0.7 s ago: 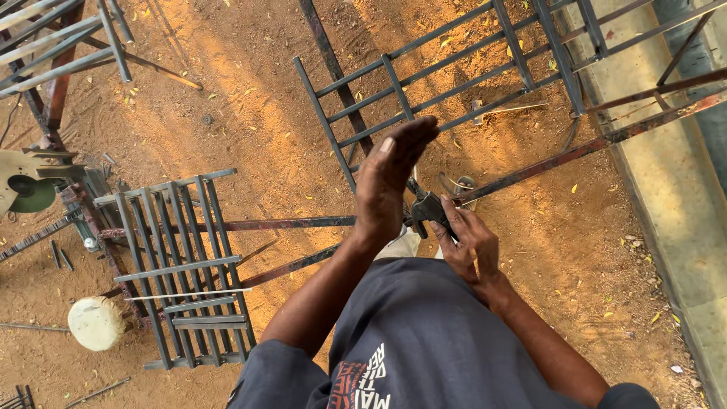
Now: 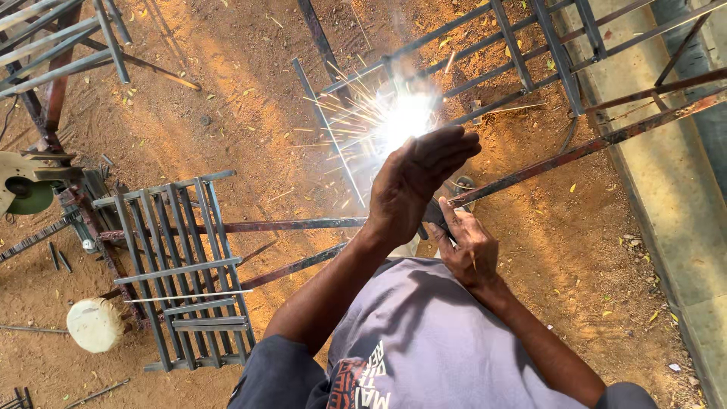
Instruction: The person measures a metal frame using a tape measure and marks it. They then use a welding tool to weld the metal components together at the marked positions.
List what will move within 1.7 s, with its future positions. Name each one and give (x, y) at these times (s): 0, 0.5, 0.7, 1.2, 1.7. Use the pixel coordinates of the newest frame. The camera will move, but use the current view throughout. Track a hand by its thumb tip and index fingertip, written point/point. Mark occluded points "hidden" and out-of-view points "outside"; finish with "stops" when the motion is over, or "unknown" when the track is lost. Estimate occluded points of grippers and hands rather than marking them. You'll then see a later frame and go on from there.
black welding electrode holder: (436, 216) (445, 218) (540, 188) (684, 125) hidden
left hand: (407, 137)/(460, 130) (312, 136)/(351, 107) (273, 166)/(302, 142) (327, 212)/(324, 207) (257, 281)/(254, 286)
right hand: (432, 228)/(442, 199) (449, 227)/(461, 194) (540, 197)/(547, 182) (680, 123)/(714, 118) (619, 137)/(651, 131)

